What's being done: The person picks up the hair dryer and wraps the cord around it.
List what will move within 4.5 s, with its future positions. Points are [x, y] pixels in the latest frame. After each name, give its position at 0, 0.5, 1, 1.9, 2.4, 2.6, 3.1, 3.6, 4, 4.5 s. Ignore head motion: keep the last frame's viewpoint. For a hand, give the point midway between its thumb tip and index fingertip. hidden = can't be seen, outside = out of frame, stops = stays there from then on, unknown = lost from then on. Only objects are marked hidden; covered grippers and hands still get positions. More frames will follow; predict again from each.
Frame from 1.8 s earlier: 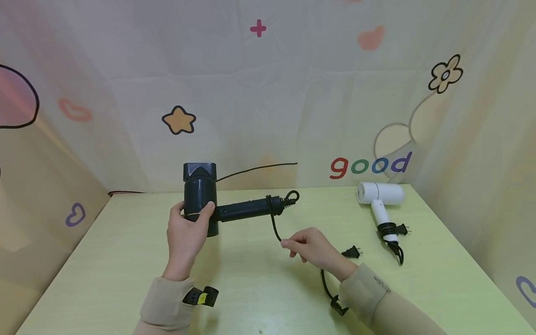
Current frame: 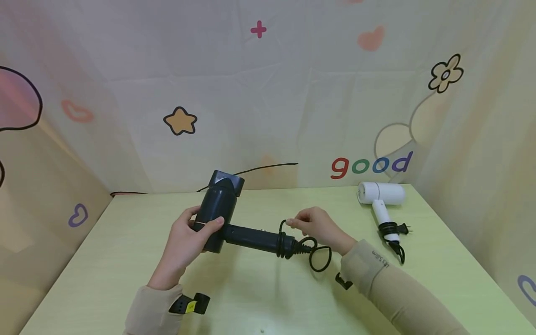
black hair dryer with cord: [234, 234] [237, 244] [237, 241] [235, 230] [231, 222] [228, 219] [225, 216] [220, 214] [218, 213] [213, 213]
left hand: [219, 208] [227, 216] [227, 216] [220, 210] [215, 207] [211, 205] [207, 203] [204, 202] [201, 203] [194, 202]
right hand: [290, 222] [293, 214] [296, 207] [289, 214] [286, 223] [286, 227] [287, 236] [289, 245] [288, 252] [285, 256]

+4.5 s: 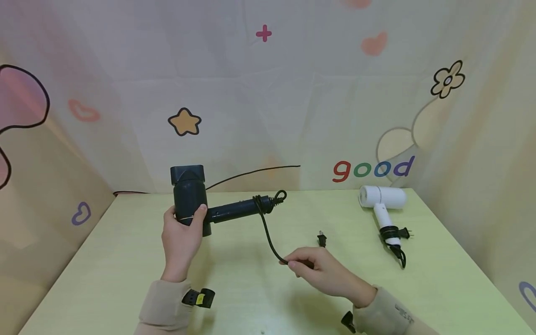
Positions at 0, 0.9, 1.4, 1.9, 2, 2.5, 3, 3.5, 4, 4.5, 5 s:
black hair dryer with cord: [216, 213] [226, 216] [228, 218] [230, 223] [232, 224] [233, 234] [235, 241] [236, 243] [237, 239] [236, 232] [238, 217]
left hand: [197, 202] [206, 202] [207, 204] [212, 207] [213, 207] [220, 210] [225, 215] [226, 216] [227, 215] [223, 210] [221, 201]
right hand: [287, 257] [282, 253] [283, 248] [283, 242] [284, 241] [286, 229] [290, 225] [291, 220] stops

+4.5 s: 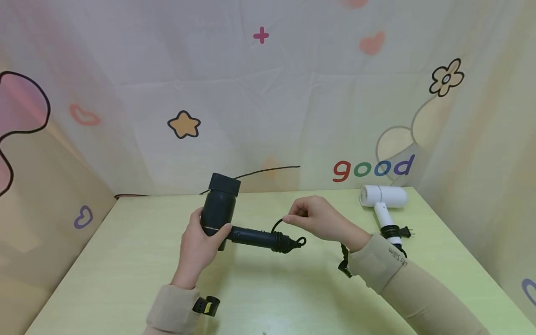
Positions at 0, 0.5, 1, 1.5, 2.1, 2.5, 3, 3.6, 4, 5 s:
black hair dryer with cord: [236, 234] [238, 218] [237, 214] [233, 209] [227, 207] [224, 206] [222, 204] [225, 207] [232, 210] [238, 226]
left hand: [223, 212] [221, 202] [219, 199] [215, 195] [210, 194] [207, 194] [203, 194] [205, 194] [211, 197] [224, 203]
right hand: [289, 219] [289, 220] [291, 224] [288, 228] [286, 233] [286, 235] [288, 238] [284, 237] [283, 231] [295, 229]

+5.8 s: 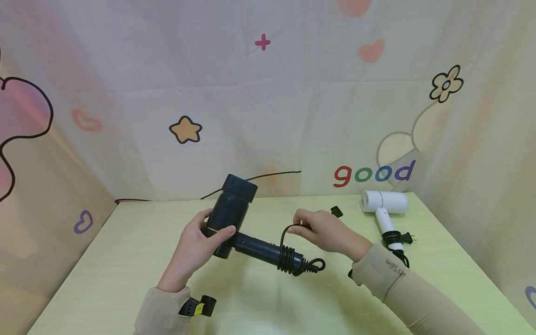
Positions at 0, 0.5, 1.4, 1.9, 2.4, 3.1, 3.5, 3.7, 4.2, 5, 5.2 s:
black hair dryer with cord: [241, 241] [242, 240] [240, 228] [237, 223] [232, 217] [227, 213] [224, 210] [224, 210] [230, 215] [242, 228] [246, 235]
left hand: [233, 214] [233, 214] [226, 208] [221, 205] [215, 203] [208, 201] [203, 200] [204, 201] [210, 203] [224, 209] [230, 211]
right hand: [294, 228] [293, 228] [289, 227] [286, 228] [282, 233] [275, 240] [272, 247] [273, 246] [279, 243] [285, 235] [288, 237]

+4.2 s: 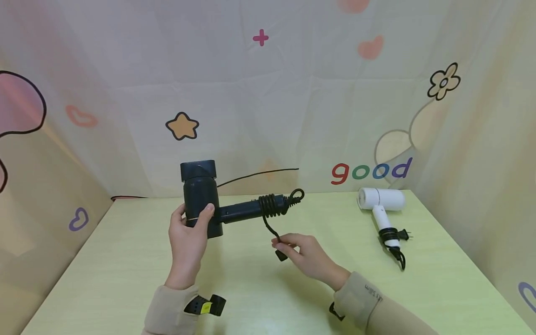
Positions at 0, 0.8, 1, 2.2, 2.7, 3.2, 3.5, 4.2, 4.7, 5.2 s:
black hair dryer with cord: [228, 212] [240, 225] [243, 232] [245, 252] [247, 251] [245, 241] [243, 237] [245, 236] [253, 235] [283, 225]
left hand: [207, 200] [222, 206] [228, 209] [239, 222] [241, 221] [237, 216] [233, 213] [233, 214] [240, 213] [259, 208]
right hand: [276, 240] [282, 232] [285, 235] [289, 246] [288, 244] [283, 244] [280, 247] [281, 249] [289, 243] [310, 240]

